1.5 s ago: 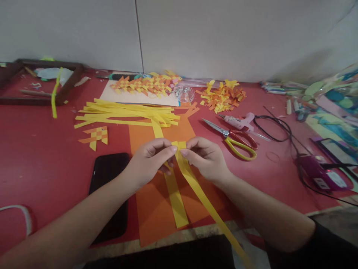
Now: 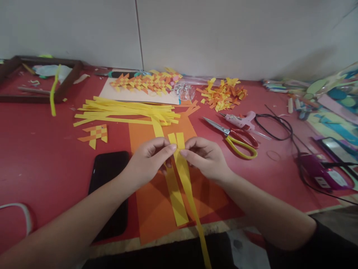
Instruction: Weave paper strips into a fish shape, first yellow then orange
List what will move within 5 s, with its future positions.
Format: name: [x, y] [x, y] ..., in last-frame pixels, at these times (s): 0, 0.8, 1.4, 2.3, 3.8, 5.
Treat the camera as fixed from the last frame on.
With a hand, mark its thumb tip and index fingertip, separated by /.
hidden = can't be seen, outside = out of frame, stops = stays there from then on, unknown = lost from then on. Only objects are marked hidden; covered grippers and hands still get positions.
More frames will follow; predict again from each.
yellow paper strip: [190, 194] [187, 190] [186, 187] [184, 181] [181, 177] [181, 169]

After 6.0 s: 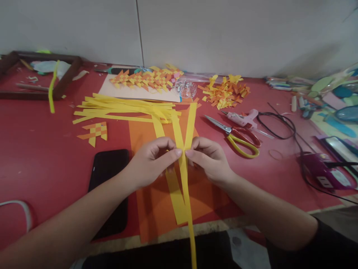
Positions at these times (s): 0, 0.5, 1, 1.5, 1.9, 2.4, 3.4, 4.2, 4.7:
yellow paper strip: [184, 164] [183, 161] [184, 163] [186, 164] [184, 163] [186, 162] [186, 155] [184, 157] [183, 154]
left hand: [182, 150]/[173, 159] [182, 146]/[176, 161] [185, 152]/[176, 164] [186, 154]/[179, 165] [182, 152]/[176, 162] [186, 153]/[180, 162] [188, 157]/[183, 168] [179, 147]/[172, 155] [184, 152]/[179, 162]
right hand: [185, 150]/[193, 157] [187, 145]/[194, 153] [186, 152]/[192, 159] [189, 142]/[192, 155] [184, 148]/[192, 156] [186, 139]/[190, 152] [188, 141]/[192, 156] [188, 146]/[194, 158] [185, 149]/[191, 162]

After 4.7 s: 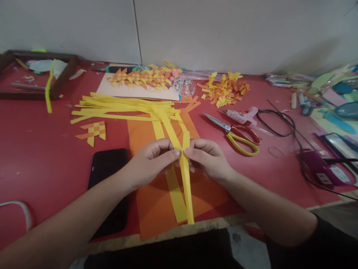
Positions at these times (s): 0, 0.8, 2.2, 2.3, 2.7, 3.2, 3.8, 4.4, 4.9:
yellow paper strip: [182, 152] [180, 148] [173, 141] [173, 142] [171, 145] [171, 142] [171, 143] [167, 141] [159, 142]
left hand: [183, 151]/[178, 161] [185, 153]/[183, 161] [184, 152]/[182, 163] [185, 152]/[181, 161] [188, 157]/[186, 172] [183, 156]/[179, 165] [184, 157]/[182, 172] [182, 166]/[181, 175] [187, 159]/[181, 141]
right hand: [184, 148]/[190, 161] [186, 151]/[193, 161] [183, 145]/[191, 159] [182, 148]/[192, 161] [184, 143]/[192, 156] [184, 148]/[193, 159] [182, 151]/[191, 162] [177, 157]/[185, 155] [172, 168]/[179, 167]

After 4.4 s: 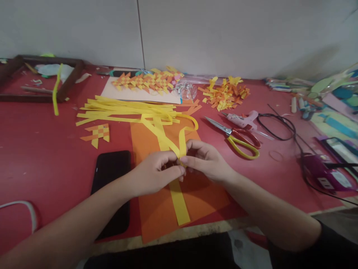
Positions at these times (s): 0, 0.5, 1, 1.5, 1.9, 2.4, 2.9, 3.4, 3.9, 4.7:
yellow paper strip: [169, 143] [162, 145] [159, 123] [142, 97] [138, 96] stops
yellow paper strip: [175, 187] [175, 187] [175, 187] [175, 187] [175, 178] [174, 160] [187, 142] [197, 153] [194, 154] [181, 150]
left hand: [184, 169]/[183, 177] [189, 162]/[183, 144] [132, 99]/[128, 94] [128, 97]/[117, 85] [148, 142]/[157, 129] [168, 162]/[163, 160] [160, 144]/[161, 141] [174, 155]/[170, 148] [171, 151]/[168, 143] [171, 151]/[175, 148]
right hand: [180, 159]/[187, 158] [174, 171]/[181, 170] [184, 138]/[184, 139] [176, 112]/[171, 109] [163, 167]/[154, 153] [189, 155]/[174, 146] unknown

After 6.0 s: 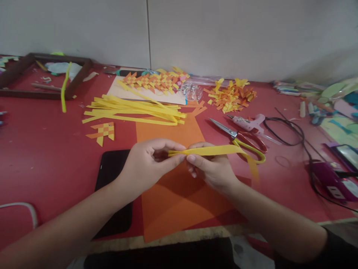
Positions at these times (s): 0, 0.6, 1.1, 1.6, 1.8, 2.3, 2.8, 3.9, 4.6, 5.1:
yellow paper strip: [218, 150] [219, 146] [219, 143] [220, 146] [228, 139] [215, 141] [212, 139] [225, 121] [206, 132] [206, 137]
left hand: [186, 157]/[183, 151] [186, 156]/[186, 153] [185, 155]/[182, 152] [182, 153]/[166, 149] [170, 140]/[154, 137] [187, 161]/[181, 146] [189, 163]/[187, 157] [185, 161]/[182, 165] [188, 163]/[186, 172] [188, 165]/[184, 176]
right hand: [187, 156]/[188, 154] [188, 152]/[191, 158] [190, 151]/[192, 157] [190, 151]/[195, 159] [199, 141]/[202, 152] [189, 153]/[191, 160] [191, 153]/[193, 158] [192, 145]/[195, 155] [189, 150]/[192, 161] [189, 152]/[193, 159]

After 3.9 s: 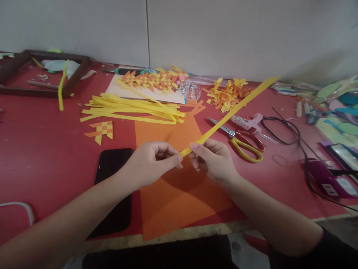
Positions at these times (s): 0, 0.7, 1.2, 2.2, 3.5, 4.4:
yellow paper strip: [224, 120] [205, 131] [205, 136] [193, 144] [187, 155] [178, 168]
left hand: [185, 159]/[182, 164] [187, 162]/[185, 171] [187, 164]/[183, 175] [187, 161]/[186, 173] [186, 164]/[182, 175] [188, 165]/[185, 176]
right hand: [191, 144]/[194, 154] [188, 148]/[191, 159] [188, 150]/[193, 158] [186, 152]/[190, 157] [191, 145]/[199, 153] [185, 153]/[192, 159]

